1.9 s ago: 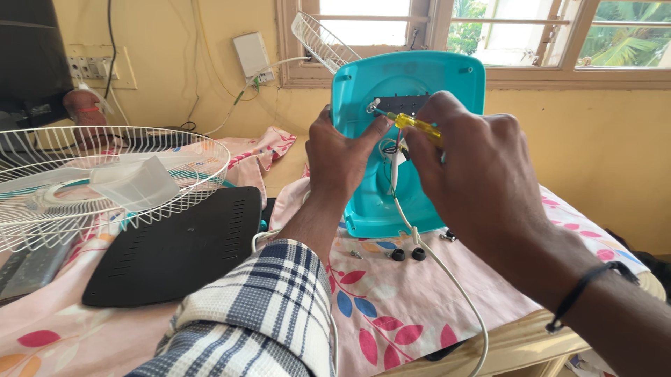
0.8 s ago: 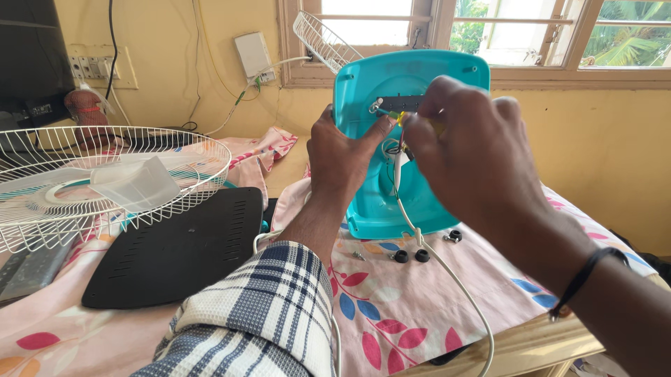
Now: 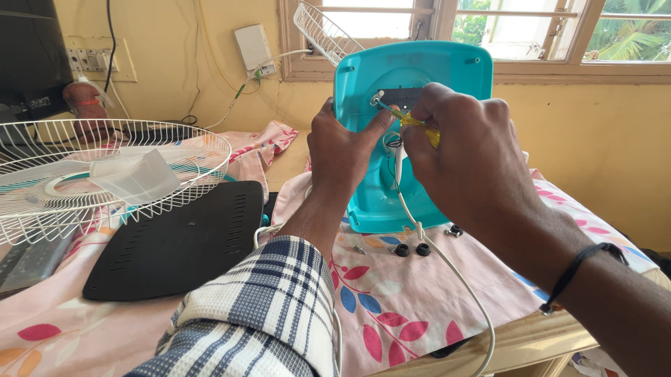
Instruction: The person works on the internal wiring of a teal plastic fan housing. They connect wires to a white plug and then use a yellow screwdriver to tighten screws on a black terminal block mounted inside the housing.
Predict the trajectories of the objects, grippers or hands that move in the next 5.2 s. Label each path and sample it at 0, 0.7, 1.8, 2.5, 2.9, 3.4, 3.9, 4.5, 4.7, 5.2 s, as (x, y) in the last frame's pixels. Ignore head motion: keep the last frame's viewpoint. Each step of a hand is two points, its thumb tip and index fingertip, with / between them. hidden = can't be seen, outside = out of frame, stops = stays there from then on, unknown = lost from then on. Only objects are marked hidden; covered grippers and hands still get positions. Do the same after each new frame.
yellow screwdriver: (411, 121) (419, 128) (420, 112) (423, 116) (424, 120) (421, 113) (419, 120) (426, 110) (420, 105) (419, 109)
right hand: (412, 129)/(415, 112) (421, 122)/(427, 127) (418, 116)/(420, 108) (423, 119)/(428, 107) (426, 125)/(427, 110) (427, 116)/(429, 111) (430, 112)/(428, 117) (427, 120)/(428, 112) (419, 104)/(422, 96) (430, 96)/(426, 102)

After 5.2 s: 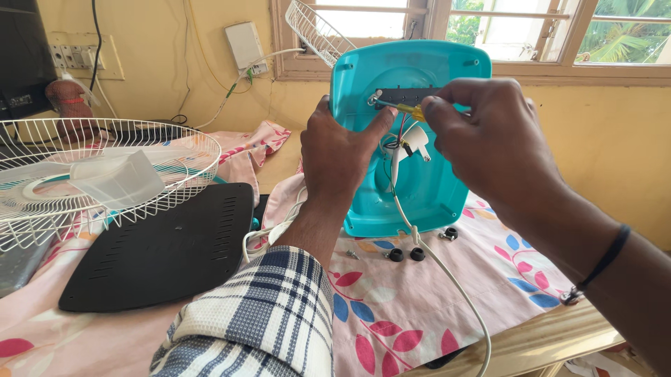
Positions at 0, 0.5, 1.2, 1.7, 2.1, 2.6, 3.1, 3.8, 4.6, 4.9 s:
yellow screwdriver: (416, 112) (423, 118) (414, 120) (407, 116) (404, 119) (407, 125) (421, 116) (403, 122) (404, 120) (419, 112)
right hand: (428, 99)/(423, 106) (410, 126)/(407, 120) (414, 131)/(400, 110) (416, 118)/(407, 105) (412, 117)/(404, 106) (414, 112)/(401, 118) (424, 124)/(413, 107) (411, 116)/(401, 111) (406, 121)/(412, 121) (414, 119)/(416, 101)

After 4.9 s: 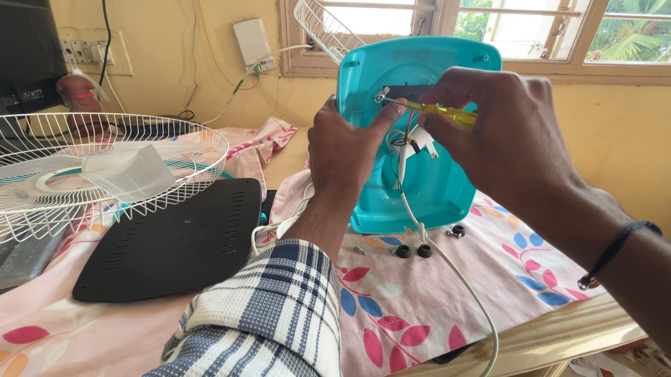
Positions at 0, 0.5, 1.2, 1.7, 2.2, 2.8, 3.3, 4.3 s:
yellow screwdriver: (429, 109) (414, 111) (418, 122) (422, 116) (426, 116) (405, 114) (412, 121) (406, 113)
left hand: (405, 107)/(370, 115) (403, 107)/(368, 111) (403, 107)/(370, 112) (397, 111)/(366, 101) (399, 104)/(361, 54) (395, 103)/(348, 69) (402, 103)/(345, 72) (393, 104)/(340, 60)
right hand: (423, 116)/(426, 98) (420, 109)/(428, 108) (412, 131)/(411, 106) (417, 125)/(409, 103) (418, 123)/(406, 102) (411, 113)/(403, 111) (424, 112)/(419, 121) (419, 107)/(411, 114)

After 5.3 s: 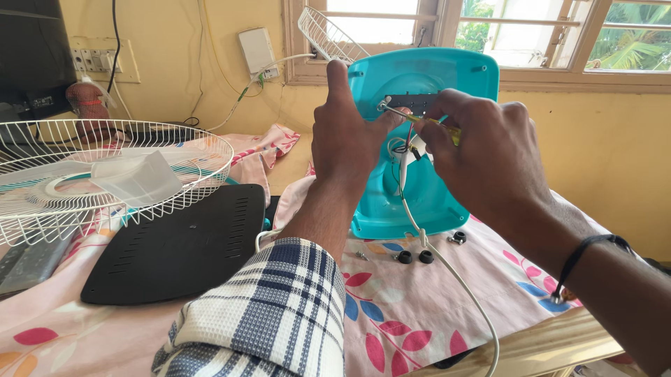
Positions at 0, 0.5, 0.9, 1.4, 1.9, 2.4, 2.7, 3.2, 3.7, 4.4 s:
yellow screwdriver: (419, 121) (407, 124) (413, 140) (424, 138) (423, 121) (407, 127) (415, 145) (422, 128) (408, 125) (411, 128)
right hand: (420, 125)/(422, 113) (406, 121)/(407, 133) (417, 123)/(405, 132) (426, 123)/(423, 131) (422, 123)/(415, 110) (415, 125)/(413, 132) (421, 128)/(418, 137) (418, 132)/(409, 111) (411, 120)/(404, 124) (410, 128)/(420, 135)

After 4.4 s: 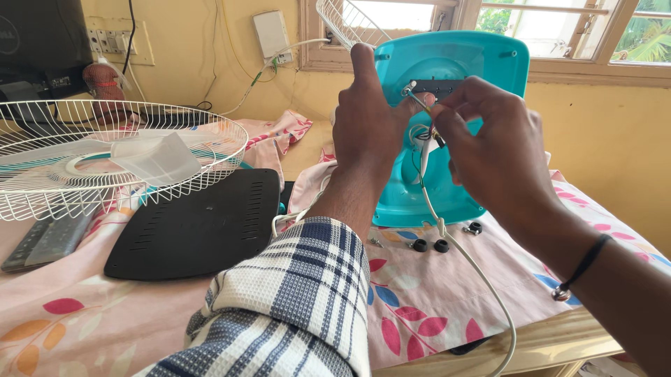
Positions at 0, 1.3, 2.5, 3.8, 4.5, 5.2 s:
yellow screwdriver: (431, 113) (446, 123) (437, 125) (426, 113) (437, 128) (444, 104)
right hand: (430, 113)/(440, 121) (437, 114)/(441, 114) (445, 104)/(431, 115) (431, 107)/(428, 117) (441, 107)/(444, 116) (439, 116)/(442, 103)

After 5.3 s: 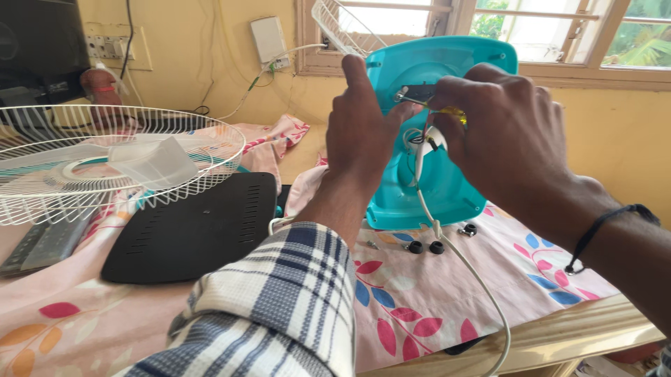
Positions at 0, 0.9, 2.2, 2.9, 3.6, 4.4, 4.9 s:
yellow screwdriver: (437, 109) (426, 118) (436, 114) (428, 107) (428, 107) (424, 114) (439, 121)
right hand: (434, 119)/(433, 108) (420, 120)/(421, 121) (430, 120)/(428, 110) (438, 118)/(421, 104) (437, 114)/(432, 121) (426, 116)/(425, 143) (447, 108)/(440, 144)

